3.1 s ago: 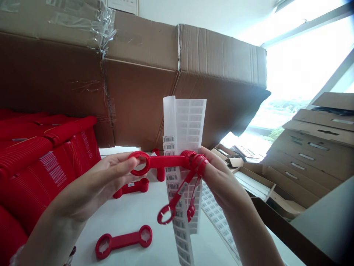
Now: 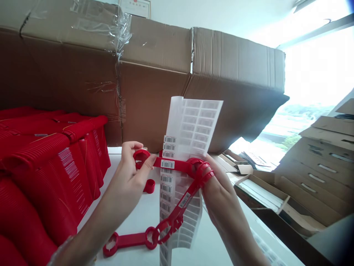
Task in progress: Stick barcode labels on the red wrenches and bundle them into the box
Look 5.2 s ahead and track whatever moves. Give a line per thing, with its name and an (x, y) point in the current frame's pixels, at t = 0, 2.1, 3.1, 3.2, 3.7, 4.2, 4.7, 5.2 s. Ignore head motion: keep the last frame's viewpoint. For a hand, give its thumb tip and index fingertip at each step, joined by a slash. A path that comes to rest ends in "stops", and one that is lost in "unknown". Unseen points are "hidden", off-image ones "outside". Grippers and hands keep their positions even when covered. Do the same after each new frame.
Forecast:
bunch of red wrenches: (181, 180) (194, 190) (190, 195) (191, 192) (189, 189) (191, 183) (195, 183) (193, 194)
barcode label sheet: (184, 170) (183, 182) (179, 186) (181, 185) (182, 180) (185, 177) (188, 176) (184, 178)
left hand: (154, 150)/(145, 149) (156, 167)/(144, 172) (163, 169)/(150, 185) (161, 165)/(138, 171) (171, 161)/(143, 150) unknown
right hand: (193, 154)/(182, 149) (190, 162)/(179, 162) (189, 172)/(185, 180) (189, 167)/(186, 176) (191, 167)/(185, 174) (193, 158)/(181, 152) (196, 158)/(185, 157) (195, 165)/(189, 170)

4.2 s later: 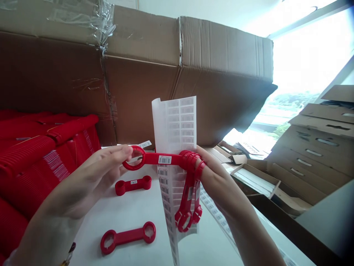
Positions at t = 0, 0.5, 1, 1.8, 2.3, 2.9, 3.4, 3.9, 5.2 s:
bunch of red wrenches: (181, 176) (184, 175) (183, 187) (185, 188) (178, 186) (185, 177) (188, 182) hidden (175, 189)
barcode label sheet: (176, 170) (178, 169) (175, 171) (175, 167) (173, 165) (181, 166) (181, 166) hidden (166, 169)
right hand: (182, 151)/(172, 146) (186, 150)/(176, 151) (185, 158)/(180, 164) (186, 158)/(189, 171) (183, 158)/(177, 165) (179, 153)/(175, 146) (183, 153)/(178, 151) unknown

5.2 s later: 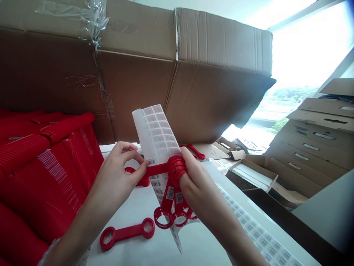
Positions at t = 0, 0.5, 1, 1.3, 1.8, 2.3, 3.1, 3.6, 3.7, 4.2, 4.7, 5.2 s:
bunch of red wrenches: (172, 185) (173, 186) (173, 188) (174, 189) (174, 189) (174, 191) (168, 182) (175, 174) (177, 175) (180, 186) (168, 187) (174, 183)
barcode label sheet: (163, 166) (165, 167) (164, 168) (164, 168) (164, 167) (163, 168) (165, 162) (170, 161) (172, 161) (175, 162) (162, 163) (170, 162)
left hand: (149, 157)/(144, 169) (146, 156)/(142, 170) (150, 168)/(146, 181) (151, 170)/(148, 179) (145, 169)/(143, 181) (149, 170)/(146, 182) (160, 160)/(128, 147) (123, 142)/(113, 143) (133, 154)/(117, 146) (157, 161)/(152, 175) (157, 156)/(149, 162) (155, 159)/(150, 169)
right hand: (178, 165)/(177, 169) (175, 159)/(180, 169) (176, 161)/(179, 171) (178, 162)/(180, 173) (178, 160)/(179, 170) (175, 160)/(177, 171) (177, 157)/(166, 148) (176, 146)/(169, 142) (178, 146)/(171, 141) (183, 152)/(176, 150) (177, 169)/(173, 168) (179, 150)/(175, 150)

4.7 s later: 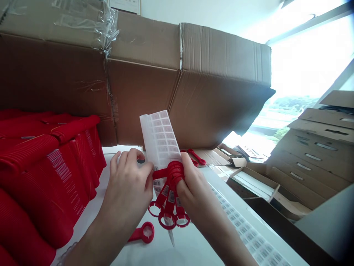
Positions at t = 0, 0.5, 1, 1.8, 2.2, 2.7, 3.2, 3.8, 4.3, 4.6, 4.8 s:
bunch of red wrenches: (170, 190) (176, 186) (176, 189) (176, 191) (175, 191) (175, 192) (175, 194) (173, 196) (165, 186) (168, 184) (175, 180)
barcode label sheet: (165, 167) (173, 166) (171, 165) (171, 166) (171, 170) (169, 168) (169, 168) (168, 170) (165, 167) (168, 168) (172, 165)
left hand: (160, 160)/(153, 165) (159, 162)/(154, 172) (159, 165)/(155, 174) (158, 168)/(153, 176) (153, 166)/(148, 176) (152, 167)/(150, 173) (153, 168)/(152, 176) (157, 164)/(149, 172) (163, 160)/(132, 147) (158, 156)/(131, 145) unknown
right hand: (178, 173)/(175, 172) (181, 155)/(177, 155) (183, 159)/(184, 167) (183, 158)/(180, 164) (180, 156)/(177, 161) (182, 160)/(180, 169) (182, 161)/(180, 170) (179, 166)/(181, 174) (176, 165)/(167, 158) (177, 155)/(169, 149) (181, 150)/(174, 144)

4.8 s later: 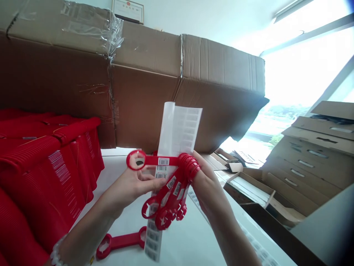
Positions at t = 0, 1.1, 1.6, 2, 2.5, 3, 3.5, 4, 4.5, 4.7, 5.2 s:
bunch of red wrenches: (175, 183) outside outside outside outside outside outside outside outside outside outside
barcode label sheet: (171, 168) (179, 259) outside stops
right hand: (181, 154)/(173, 148) (218, 265)/(216, 257) outside outside outside outside outside outside outside outside outside

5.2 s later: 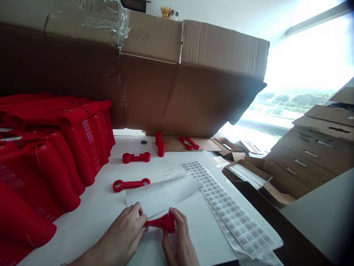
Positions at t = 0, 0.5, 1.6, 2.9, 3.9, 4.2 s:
bunch of red wrenches: (155, 222) (152, 232) (138, 204) (136, 151) stops
left hand: (141, 226)/(145, 232) (144, 237)/(143, 235) (143, 205)/(132, 203) (122, 185)/(120, 179) (120, 188)/(123, 188) (122, 188)/(125, 187)
right hand: (168, 231)/(169, 210) (160, 238)/(158, 222) (147, 205)/(146, 211) (138, 153)/(139, 151) (139, 189)/(138, 186) (139, 191)/(139, 184)

